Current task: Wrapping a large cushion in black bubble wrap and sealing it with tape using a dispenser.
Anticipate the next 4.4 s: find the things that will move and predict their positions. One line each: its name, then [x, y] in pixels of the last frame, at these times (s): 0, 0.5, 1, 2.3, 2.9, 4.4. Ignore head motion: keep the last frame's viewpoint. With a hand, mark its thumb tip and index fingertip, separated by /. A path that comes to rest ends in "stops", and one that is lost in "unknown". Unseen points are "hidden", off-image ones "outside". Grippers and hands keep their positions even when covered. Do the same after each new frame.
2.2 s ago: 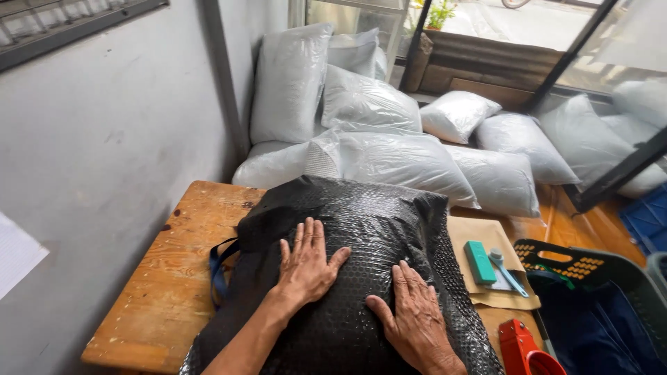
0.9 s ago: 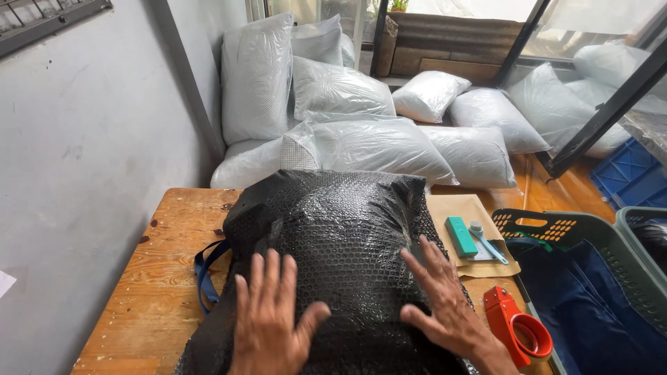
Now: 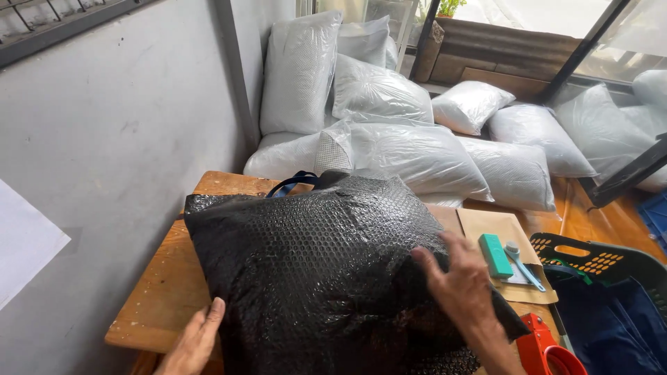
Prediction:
cushion in black bubble wrap: [328, 279] [340, 265] [343, 257] [341, 259] [339, 252] [343, 248]
left hand: [220, 298]/[205, 302] [243, 230]/[245, 228] [258, 215]/[242, 207] [366, 338]/[390, 319] [420, 343]/[428, 333] [438, 341]/[439, 323]
right hand: [411, 259]/[434, 238] [448, 258]/[466, 250] [436, 292]/[470, 257] outside outside [457, 330]/[465, 344]

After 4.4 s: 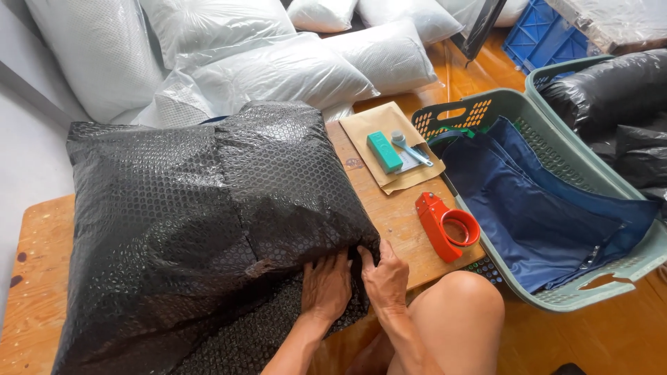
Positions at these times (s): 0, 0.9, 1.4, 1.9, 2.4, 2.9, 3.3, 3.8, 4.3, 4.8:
cushion in black bubble wrap: [214, 227] [217, 237] [220, 239] [232, 230] [233, 229] [234, 226] [234, 223] [228, 224] [231, 232] [239, 224]
left hand: [349, 264]/[347, 245] [354, 265]/[349, 249] [257, 343]/[242, 319] [230, 368]/[206, 347] [118, 358]/[85, 352] [112, 352]/[65, 354] [103, 336]/[90, 320] [95, 343]/[92, 336] [123, 356]/[89, 353] outside
right hand: [360, 247]/[373, 253] [362, 290]/[372, 293] [179, 365]/[176, 360] [143, 348]/[158, 324] outside/[138, 358] [232, 313]/[237, 282] [213, 296]/[223, 276] [274, 291]/[278, 277] [214, 355]/[205, 328] [132, 335]/[131, 332]

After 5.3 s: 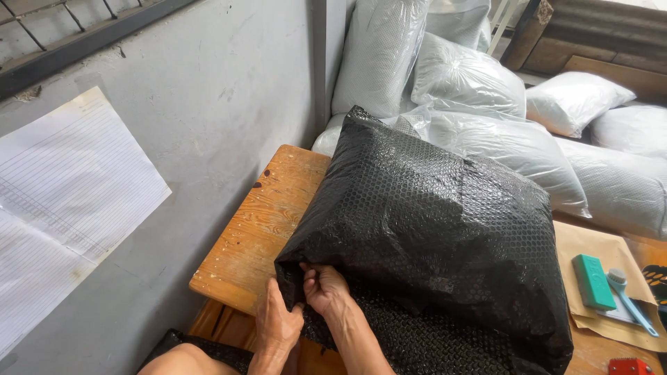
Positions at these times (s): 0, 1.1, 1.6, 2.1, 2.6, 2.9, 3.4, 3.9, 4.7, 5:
cushion in black bubble wrap: [432, 245] [435, 242] [436, 242] [439, 242] [434, 239] [425, 238] [418, 236] [414, 241] [425, 245] [430, 250]
left hand: [298, 304]/[282, 287] [309, 292]/[277, 266] [294, 266]/[290, 259] [289, 262]/[289, 256] [294, 263]/[288, 254] [308, 268]/[277, 252] [381, 279]/[374, 274] [378, 280]/[369, 272] [391, 300]/[383, 299] [421, 292]/[457, 273]
right hand: [311, 265]/[309, 263] [314, 270]/[307, 268] [313, 266]/[315, 271] [306, 328]/[307, 319] [329, 323]/[337, 311] [406, 302]/[417, 288] [532, 354]/[549, 359] [516, 351]/[522, 363] [491, 364]/outside [421, 347]/[426, 366]

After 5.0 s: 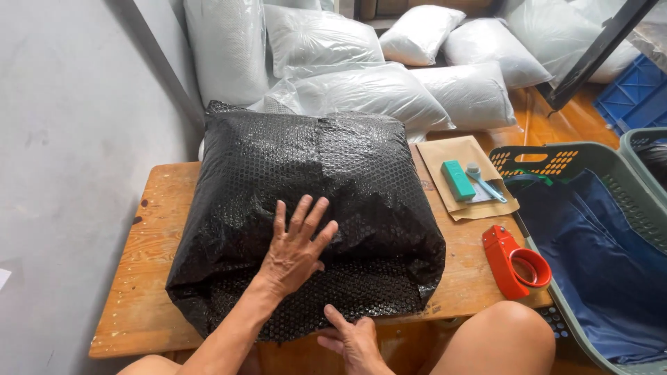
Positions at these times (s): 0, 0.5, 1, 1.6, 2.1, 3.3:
cushion in black bubble wrap: [311, 214] [307, 208] [303, 200] [301, 192] [296, 192] [300, 188]
left hand: [317, 254]/[333, 225] [326, 250]/[338, 228] [330, 243]/[324, 245] [315, 236]/[316, 234] [314, 230]/[317, 227] [312, 214]/[311, 206]
right hand: [330, 301]/[346, 313] [325, 292]/[327, 308] [330, 256]/[323, 269] [327, 241]/[331, 238] [326, 222]/[332, 225] [324, 219]/[334, 217]

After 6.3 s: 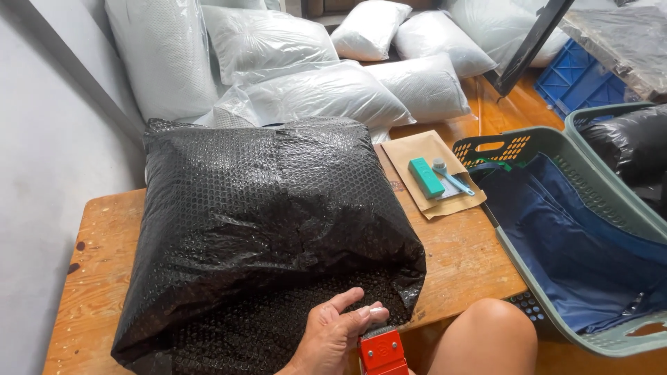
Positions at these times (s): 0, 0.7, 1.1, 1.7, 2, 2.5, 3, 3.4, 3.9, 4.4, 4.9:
red tape dispenser: hidden hidden hidden [398, 325] [464, 251] [436, 242] [444, 250] stops
piece of clear tape: hidden hidden hidden hidden [380, 270] [384, 271] [391, 293] [409, 304] [415, 323] [522, 252] [514, 245]
left hand: [374, 308]/[361, 293] [356, 280]/[359, 272] [390, 333]/[366, 264] outside/[418, 331] [351, 321]/[362, 248] [317, 287]/[363, 249] [326, 302]/[374, 264] [370, 342]/[383, 270] outside/[396, 280] [394, 348]/[391, 284] [394, 347]/[392, 287]

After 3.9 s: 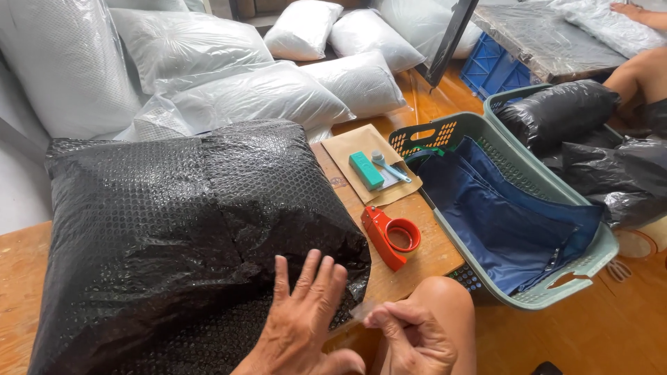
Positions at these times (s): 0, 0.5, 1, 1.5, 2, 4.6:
piece of clear tape: [362, 310] [462, 228] [454, 223] [449, 227] hidden hidden
left hand: [364, 366]/[340, 272] [347, 339]/[338, 277] [349, 338]/[340, 280] [347, 336]/[340, 278] [344, 326]/[334, 270] [319, 299]/[311, 274]
right hand: [374, 311]/[384, 309] [461, 222]/[483, 206] [452, 223]/[476, 201] [450, 225]/[477, 202] [452, 210]/[454, 203] unknown

